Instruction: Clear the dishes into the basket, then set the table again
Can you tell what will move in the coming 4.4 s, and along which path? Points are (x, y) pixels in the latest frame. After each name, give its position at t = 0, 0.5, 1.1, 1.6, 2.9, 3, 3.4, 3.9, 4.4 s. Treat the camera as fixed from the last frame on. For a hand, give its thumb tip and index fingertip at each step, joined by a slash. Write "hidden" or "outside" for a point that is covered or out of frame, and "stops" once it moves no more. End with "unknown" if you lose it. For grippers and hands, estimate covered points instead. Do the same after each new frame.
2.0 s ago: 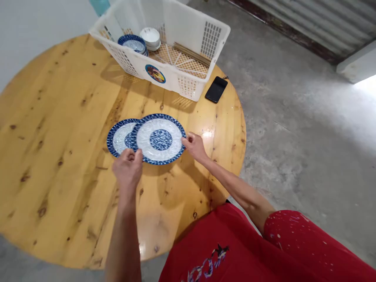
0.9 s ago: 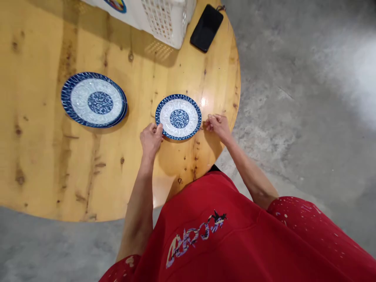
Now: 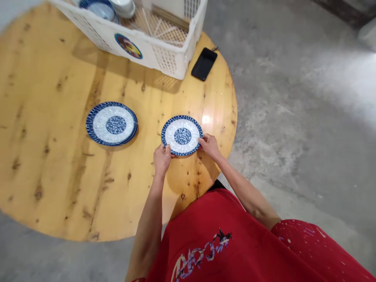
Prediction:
right hand: (198, 139)/(200, 142) (199, 142)/(202, 146) (201, 145)/(203, 148) (205, 146)/(205, 152) (192, 150)/(192, 151) (193, 151)/(193, 153) (207, 176)/(205, 177) (198, 186)/(195, 187) (189, 200)/(186, 202)

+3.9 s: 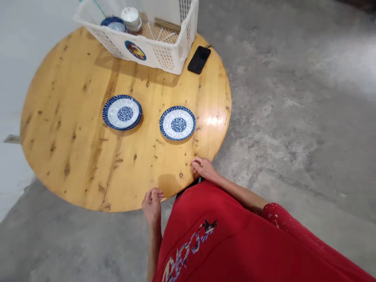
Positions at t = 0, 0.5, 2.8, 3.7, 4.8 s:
blue and white plate: (123, 112) (123, 112) (121, 114) (107, 186) (122, 174)
left hand: (156, 190)/(158, 189) (146, 196)/(149, 193) unknown
right hand: (193, 164)/(190, 165) (185, 177)/(182, 179) (136, 120)/(138, 116) (115, 203)/(120, 200) (126, 191)/(131, 189)

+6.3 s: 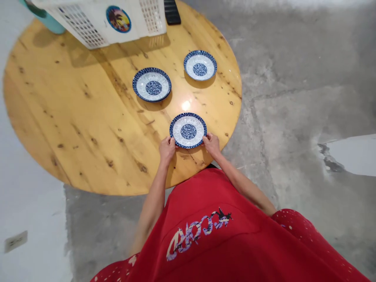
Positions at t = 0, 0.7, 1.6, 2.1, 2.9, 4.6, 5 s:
left hand: (173, 138)/(174, 145) (164, 144)/(167, 147) (150, 193)/(153, 190) (181, 204)/(182, 200) (128, 237)/(132, 230) (124, 99)/(128, 103) (134, 89)/(132, 91)
right hand: (203, 137)/(201, 137) (209, 141)/(207, 141) (217, 166)/(215, 165) (227, 179)/(225, 178) (194, 192)/(192, 192) unknown

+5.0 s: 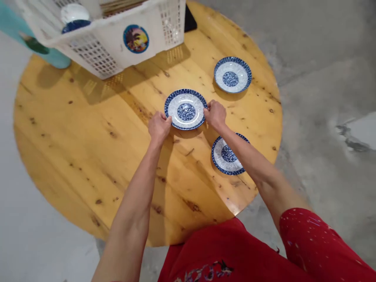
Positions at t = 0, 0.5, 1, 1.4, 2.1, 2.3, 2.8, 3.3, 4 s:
blue and white plate: (186, 110) (182, 126) (159, 198) (156, 201) (158, 200) (159, 195) (158, 195) (156, 196) (155, 197)
left hand: (169, 119)/(167, 122) (160, 133)/(155, 135) (135, 194)/(136, 193) (133, 196)/(136, 194) (138, 197)/(134, 203) (137, 193)/(132, 199) (136, 193)/(130, 200) (136, 192)/(130, 199) (134, 191)/(128, 198)
right hand: (206, 110)/(206, 109) (206, 133)/(208, 132) (175, 215)/(180, 216) (170, 220)/(175, 220) (171, 214)/(174, 213) (172, 211)/(173, 210) (171, 211)/(172, 209) (168, 213)/(171, 212) (165, 214)/(168, 212)

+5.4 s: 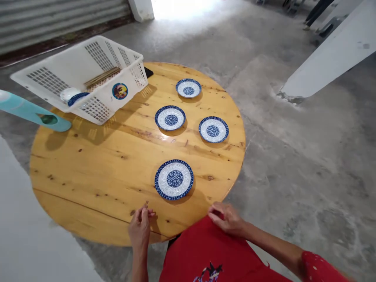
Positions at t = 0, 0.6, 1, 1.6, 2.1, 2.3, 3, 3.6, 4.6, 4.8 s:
blue and white plate: (170, 118) (170, 118) (170, 118) (170, 118) (170, 118) (170, 118) (170, 120) (104, 162) (89, 166) (88, 168)
left hand: (147, 208)/(150, 207) (116, 231)/(122, 225) (98, 249)/(107, 241) (92, 247)/(102, 239) (109, 227)/(116, 222) (102, 223)/(109, 220) (77, 201)/(86, 200) (81, 173)/(87, 179) (71, 170)/(65, 178) (66, 174)/(69, 181)
right hand: (212, 215)/(212, 218) outside outside outside (159, 273)/(161, 278) (159, 177)/(162, 179) (176, 130)/(174, 128) (122, 165)/(121, 167) (98, 175)/(103, 180) (100, 178)/(105, 183)

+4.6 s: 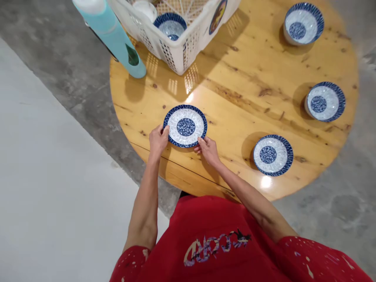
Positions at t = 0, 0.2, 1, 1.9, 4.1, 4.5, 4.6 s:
blue and white plate: (185, 126) (185, 129) (186, 125) (188, 123) hidden (195, 124) (195, 124)
left hand: (168, 129)/(164, 137) (166, 132)/(167, 140) (171, 134)/(170, 139) (173, 130)/(172, 133) unknown
right hand: (198, 138)/(198, 144) (203, 142)/(201, 148) (196, 144)/(195, 146) (205, 159)/(203, 156) (224, 174)/(223, 171) (265, 181)/(260, 181) (275, 180)/(268, 180)

